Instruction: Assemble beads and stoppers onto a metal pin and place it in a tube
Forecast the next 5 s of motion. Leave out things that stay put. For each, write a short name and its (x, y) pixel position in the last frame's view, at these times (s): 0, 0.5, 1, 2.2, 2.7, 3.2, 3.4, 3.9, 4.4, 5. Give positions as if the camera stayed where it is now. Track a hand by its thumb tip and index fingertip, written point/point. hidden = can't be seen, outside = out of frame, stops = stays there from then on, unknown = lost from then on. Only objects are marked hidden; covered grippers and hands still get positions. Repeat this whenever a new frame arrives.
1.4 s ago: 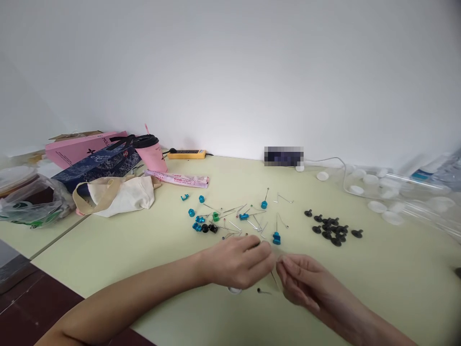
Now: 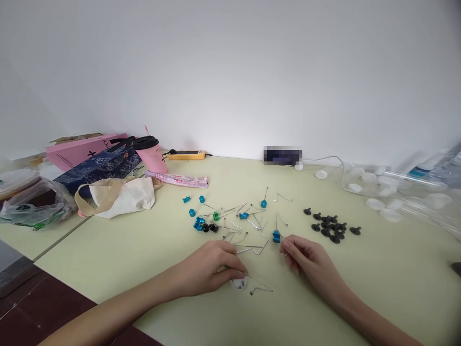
silver hex key: (284, 240) (284, 239) (284, 238) (272, 249) (276, 254) (279, 253) (280, 253) (276, 256) (281, 272) (282, 265)
green bead fitting with metal pin: (225, 268) hidden hidden (226, 217) stops
blue bead fitting with metal pin: (264, 204) (264, 204) (264, 203) (263, 241) (266, 248) (260, 265) (257, 262) (252, 256) (247, 250) hidden
left hand: (245, 275)/(249, 279) (237, 226)/(232, 223) (268, 210)/(266, 201) (269, 252)/(269, 246) (272, 260)/(272, 252) (278, 256)/(266, 271) (269, 254)/(267, 259) (271, 247)/(266, 262) (266, 273)/(266, 275) (266, 258)/(269, 263)
right hand: (283, 240)/(283, 259) (282, 240)/(284, 260) (285, 236)/(283, 252) (275, 253)/(274, 268) (280, 252)/(275, 265) (287, 280)/(271, 271) (291, 237)/(280, 266) (287, 267)/(284, 275) (279, 258)/(281, 292) (290, 243)/(276, 280)

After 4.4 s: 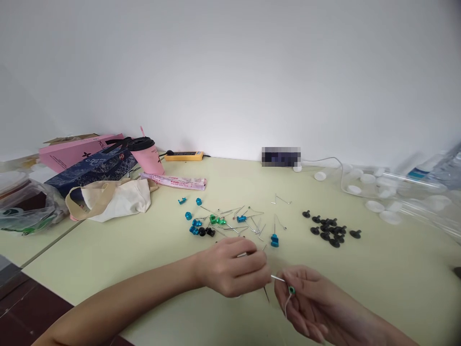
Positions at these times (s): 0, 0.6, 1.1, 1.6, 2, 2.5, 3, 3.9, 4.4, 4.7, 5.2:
silver hex key: (279, 279) (280, 271) (281, 266) (287, 268) (276, 254) (282, 269) (290, 238) (293, 237) (289, 231) (290, 233) (279, 250)
blue bead fitting with metal pin: (243, 256) hidden hidden hidden hidden hidden (231, 272) (229, 250) (228, 241) stops
blue bead fitting with metal pin: (241, 219) (241, 219) (241, 219) (241, 219) (241, 219) (241, 219) (241, 219) (241, 219) (254, 224) (262, 226) (272, 244)
left hand: (263, 280)/(263, 282) (262, 265)/(266, 270) (269, 252)/(266, 267) (264, 262)/(275, 265) (270, 243)/(267, 259) (267, 260)/(275, 269) (251, 282)/(250, 290) (240, 246)/(231, 232) (247, 213)/(245, 217) (267, 218)/(270, 227) (283, 259)/(272, 244)
right hand: (276, 264)/(278, 301) (288, 248)/(274, 287) (284, 274)/(271, 246) (285, 268)/(275, 287) (284, 267)/(277, 281) (277, 264)/(281, 298) (287, 240)/(282, 247) (287, 238)/(280, 242) (295, 233)/(293, 252) (296, 240)/(289, 251) (282, 253)/(284, 278)

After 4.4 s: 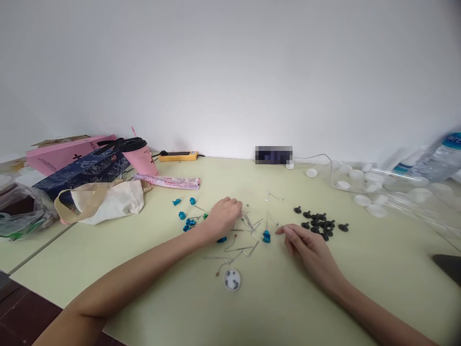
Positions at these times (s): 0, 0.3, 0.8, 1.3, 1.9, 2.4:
silver hex key: (280, 227) (281, 228) (270, 245) (271, 248) (275, 250) (279, 251)
blue bead fitting with metal pin: (246, 220) (254, 223) (263, 240) (263, 243) (256, 261) hidden
left hand: (241, 211)/(238, 214) (258, 214)/(262, 223) (273, 253)/(263, 240) (275, 258)/(262, 242) (277, 256)/(262, 261) (266, 249)/(269, 253)
right hand: (286, 228)/(285, 246) (287, 235)/(281, 246) (273, 247)/(275, 272) (273, 247)/(281, 274) (272, 262)/(275, 281) (284, 234)/(286, 271)

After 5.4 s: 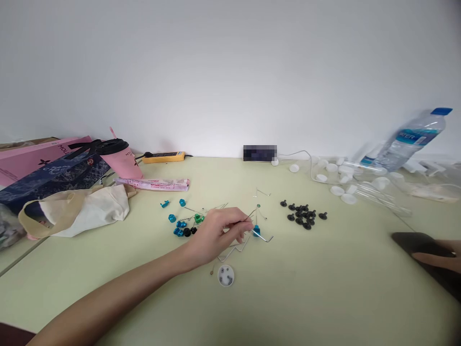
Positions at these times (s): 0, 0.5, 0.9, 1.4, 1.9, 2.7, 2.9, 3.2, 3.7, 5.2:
silver hex key: (264, 238) (261, 237) (258, 231) (249, 254) (257, 261) (248, 259) (252, 248) (245, 254) (246, 256) (248, 261)
blue bead fitting with metal pin: hidden hidden hidden hidden hidden (228, 265) (227, 251) (232, 256) (235, 259) (233, 269)
left hand: (251, 224)/(251, 238) (249, 223)/(248, 238) (249, 217)/(244, 233) (238, 250)/(243, 253) (243, 260)/(245, 265) (243, 251)/(237, 270) (239, 236)/(238, 255) (241, 238)/(243, 256) (246, 245)/(247, 264) (249, 254)/(243, 277)

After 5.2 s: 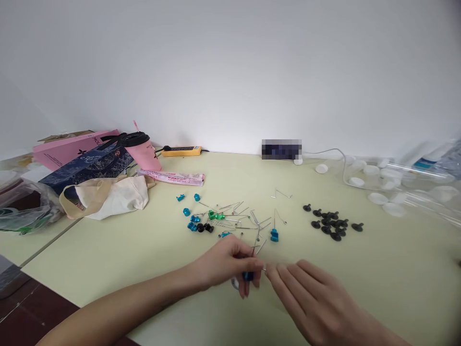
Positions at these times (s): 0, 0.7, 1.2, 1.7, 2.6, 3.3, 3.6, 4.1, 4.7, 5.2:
silver hex key: (264, 268) (276, 242) (284, 233) (301, 217) (281, 242) (276, 241) (276, 242) (275, 244) (286, 255) (281, 241)
blue bead fitting with metal pin: (248, 276) (225, 241) (223, 232) (221, 224) stops
blue bead fitting with metal pin: (274, 235) (274, 235) (274, 235) (271, 233) (265, 231) (267, 236) (267, 236) (268, 237) hidden hidden
left hand: (266, 262)/(258, 285) (243, 239)/(233, 258) (237, 223)/(230, 225) (285, 235)/(273, 232) (278, 243)/(270, 233) (275, 234)/(277, 236) (273, 235)/(277, 239) (274, 242)/(274, 243) (276, 241)/(272, 256) (271, 237)/(273, 249)
right hand: (285, 293)/(265, 280) (286, 250)/(277, 246) (290, 239)/(285, 243) (304, 221)/(300, 228) (282, 245)/(282, 261) (280, 242)/(279, 261) (280, 242)/(280, 261) (278, 244)/(283, 267) (289, 258)/(275, 245) (287, 246)/(299, 269)

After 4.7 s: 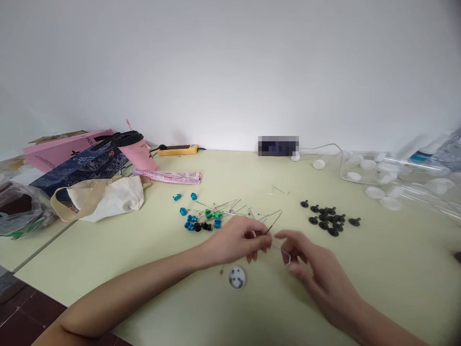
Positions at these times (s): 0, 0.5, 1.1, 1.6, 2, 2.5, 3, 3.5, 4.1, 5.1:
silver hex key: (284, 253) (278, 238) (285, 243) (286, 249) (278, 254) (281, 239) (281, 239) (282, 240) (280, 243) (279, 233)
blue bead fitting with metal pin: hidden hidden hidden hidden (263, 255) (263, 246) (263, 237) hidden hidden (228, 268)
left hand: (274, 240)/(270, 254) (269, 236)/(270, 247) (267, 245)/(272, 245) (269, 245)/(274, 244) (279, 245)/(272, 261) (266, 233)/(270, 242) (273, 258)/(277, 255) (271, 231)/(266, 245) (270, 233)/(265, 245) (248, 273)/(246, 288)
right hand: (287, 256)/(273, 243) (285, 244)/(297, 267) (284, 240)/(284, 267) (284, 235)/(288, 275) (289, 264)/(280, 261) (284, 244)/(289, 269) (278, 241)/(282, 275) (288, 236)/(280, 255) (288, 238)/(275, 253) (283, 236)/(286, 247)

